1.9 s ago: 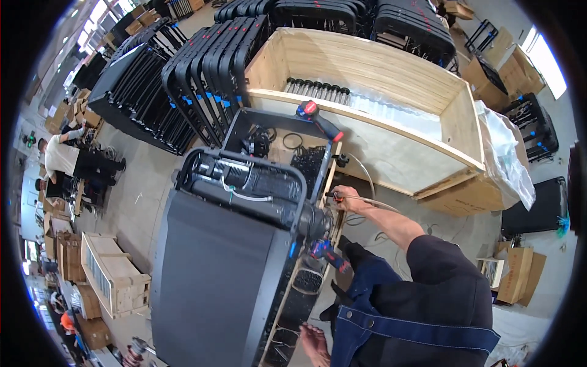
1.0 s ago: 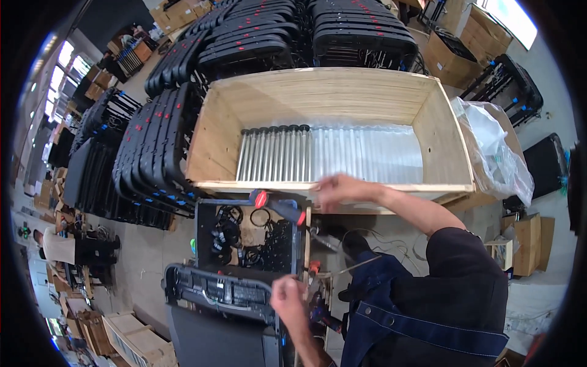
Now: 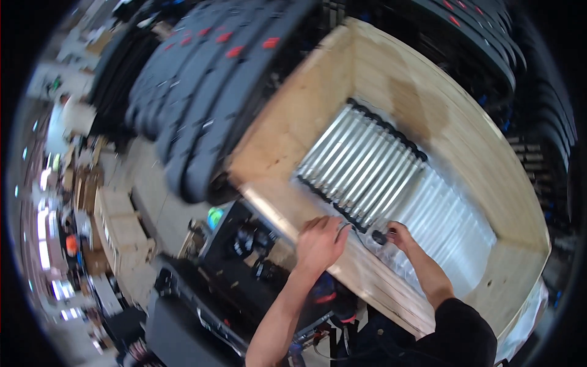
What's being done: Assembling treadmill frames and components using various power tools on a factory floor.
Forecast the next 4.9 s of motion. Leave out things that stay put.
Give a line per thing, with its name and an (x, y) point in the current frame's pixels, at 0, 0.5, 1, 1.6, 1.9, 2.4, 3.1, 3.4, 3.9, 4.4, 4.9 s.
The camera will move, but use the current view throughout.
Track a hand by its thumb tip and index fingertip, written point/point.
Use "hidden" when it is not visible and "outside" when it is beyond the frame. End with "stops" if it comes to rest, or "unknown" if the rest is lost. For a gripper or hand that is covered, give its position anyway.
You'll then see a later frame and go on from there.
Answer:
silver roller with black pulley: (390, 225) (384, 344) outside outside outside outside (159, 293) (156, 279) (160, 304) outside outside
black rubber drive belt loop: (303, 252) (303, 252) (303, 252) (279, 284) outside outside (153, 261) (143, 243) hidden hidden hidden
left hand: (347, 228)/(339, 224) outside outside outside outside/(275, 363) outside (157, 313)/(154, 308) (158, 308)/(154, 308) outside outside outside
right hand: (389, 223)/(389, 224) outside/(428, 360) (290, 288)/(294, 276) (283, 288)/(286, 282) outside outside (146, 272)/(162, 250) (136, 253)/(154, 241) (149, 317)/(159, 298) (148, 307)/(164, 291) (158, 277)/(170, 270)

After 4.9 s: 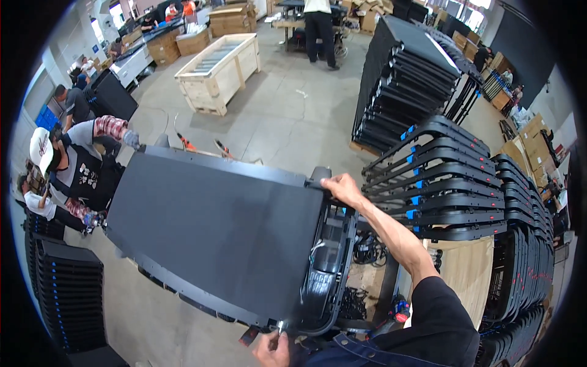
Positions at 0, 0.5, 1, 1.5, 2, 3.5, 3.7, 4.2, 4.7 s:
blue and red drill with long bit: (398, 314) (398, 314) (398, 314) (398, 314) (398, 314) (393, 315) (395, 312) (351, 360) (360, 350)
left hand: (281, 332)/(275, 331) (286, 322)/(274, 319) (281, 321)/(275, 321) (277, 326)/(272, 322) (280, 316)/(290, 314) (276, 314)/(277, 309) stops
right hand: (323, 180)/(329, 190) (330, 174)/(334, 182) (341, 300)/(346, 298) (348, 299)/(350, 298) (320, 332)/(316, 330) (376, 326)/(389, 326) (383, 319)/(394, 316) outside/(345, 354) (345, 361)/(349, 350)

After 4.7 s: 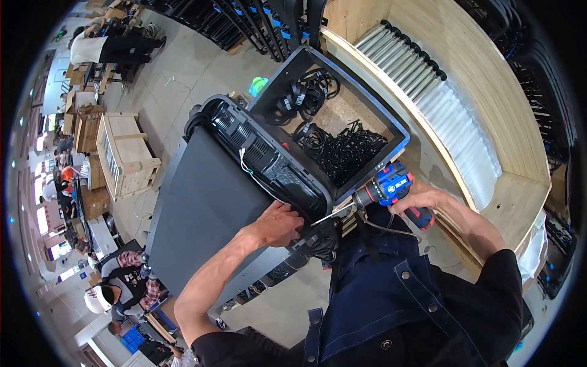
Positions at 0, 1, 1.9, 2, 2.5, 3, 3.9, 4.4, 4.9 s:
black treadmill deck: (218, 202) (218, 202) (219, 215) (214, 221) (206, 245) (197, 253) stops
blue and red drill with long bit: (394, 188) (376, 173) (393, 111) (386, 112) (388, 119) stops
blue and red cordless drill: hidden hidden hidden hidden (304, 250) (317, 249) hidden hidden hidden
left hand: (295, 237)/(297, 227) (237, 225)/(227, 215) (243, 247)/(227, 243) (244, 247)/(228, 243) (225, 278)/(215, 270) (216, 284)/(207, 279) (219, 284)/(210, 280) (218, 284)/(209, 280) (221, 293)/(207, 286)
right hand: (393, 213)/(387, 198) (382, 198)/(373, 186) (388, 123)/(394, 108) (390, 133)/(399, 112) (295, 269)/(296, 261) (273, 245)/(273, 240) (260, 249)/(258, 244) (271, 237)/(266, 233) (277, 233)/(271, 234)

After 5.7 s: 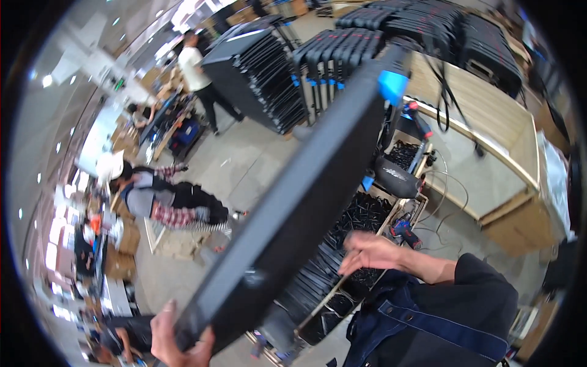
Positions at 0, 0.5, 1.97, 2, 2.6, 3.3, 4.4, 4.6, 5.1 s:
black treadmill deck: (303, 206) (295, 185) (315, 223) stops
blue and red cordless drill: (405, 231) (405, 231) (407, 230) (406, 230) (421, 232) (419, 224) (412, 218) (408, 219) (404, 197)
small black screw: hidden hidden hidden hidden hidden hidden (388, 253) (382, 250) (373, 219)
left hand: (205, 321)/(175, 303) (185, 207)/(180, 214) (350, 292)/(347, 290) (364, 284)/(361, 283) (386, 260)/(382, 260) (391, 260)/(387, 257) (379, 255)/(376, 252) (375, 254)/(370, 248) (367, 221)/(360, 220)
right hand: (356, 237)/(346, 244) (334, 212)/(325, 216) (410, 244)/(412, 225) (409, 244)/(413, 224) (432, 232)/(421, 218) (429, 226)/(418, 225) (421, 224)/(412, 221) (420, 224)/(408, 221) (414, 206)/(399, 201)

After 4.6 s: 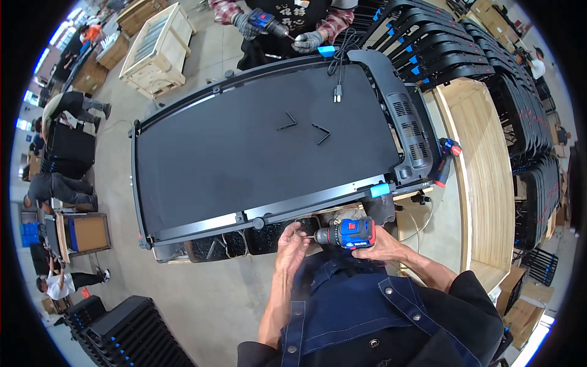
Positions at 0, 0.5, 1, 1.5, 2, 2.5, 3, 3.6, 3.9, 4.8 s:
blue and red cordless drill: (352, 234) (373, 215) (403, 200) (407, 204) (418, 206) (413, 207) (397, 199) (385, 186) (384, 184) (393, 190)
black L-shaped bracket: (324, 133) (324, 133) (332, 137) (339, 142) (353, 159) (345, 188) (356, 181) (354, 177) (354, 177) hidden
small black screw: (305, 237) (321, 210) (359, 169) (372, 173) (383, 171) (376, 176) hidden hidden hidden hidden
left hand: (296, 235)/(297, 223) (315, 206)/(309, 196) (318, 132)/(312, 138) (328, 144)/(326, 133) (341, 160)/(338, 157) (336, 190)/(330, 191) (347, 182)/(349, 175) (348, 180)/(347, 176) (348, 181)/(347, 176) (318, 232)/(317, 229)
right hand: (357, 255)/(350, 239) (368, 239)/(361, 219) (389, 220)/(388, 199) (396, 223)/(400, 198) (405, 222)/(405, 203) (401, 225)/(404, 200) (404, 218)/(405, 208) (403, 203)/(401, 193) (402, 200)/(399, 190) (405, 204)/(400, 184)

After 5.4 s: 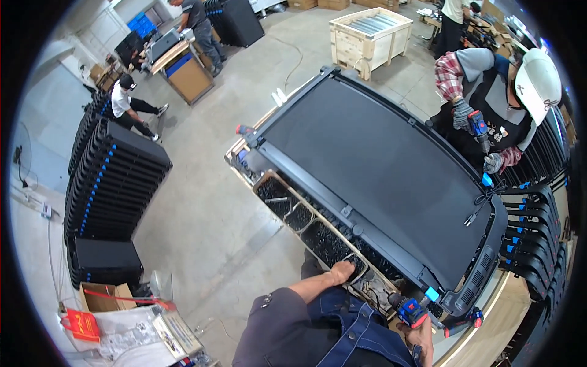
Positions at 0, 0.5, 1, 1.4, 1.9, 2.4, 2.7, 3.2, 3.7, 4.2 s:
blue and red cordless drill: (412, 312) (408, 312) (401, 311) (404, 314) (410, 325) (433, 305) (431, 304) (428, 297) (367, 293) hidden
small black screw: hidden (351, 273) (358, 277) (381, 283) (403, 284) hidden hidden hidden hidden hidden
left hand: (348, 271)/(349, 269) (353, 277)/(351, 275) (356, 266)/(359, 271) (377, 271)/(381, 278) (402, 277)/(404, 286) (415, 287)/(418, 297) (415, 286)/(417, 298) (384, 285)/(385, 286) (324, 218)/(324, 204) (328, 210)/(329, 206)
right hand: (397, 327)/(403, 316) (393, 326)/(399, 317) (388, 325)/(396, 312) (389, 326)/(398, 314) (395, 332)/(405, 323) (428, 319)/(436, 309) (430, 315)/(436, 306) (433, 314)/(438, 298) (360, 304)/(375, 298) (373, 256)/(371, 250)

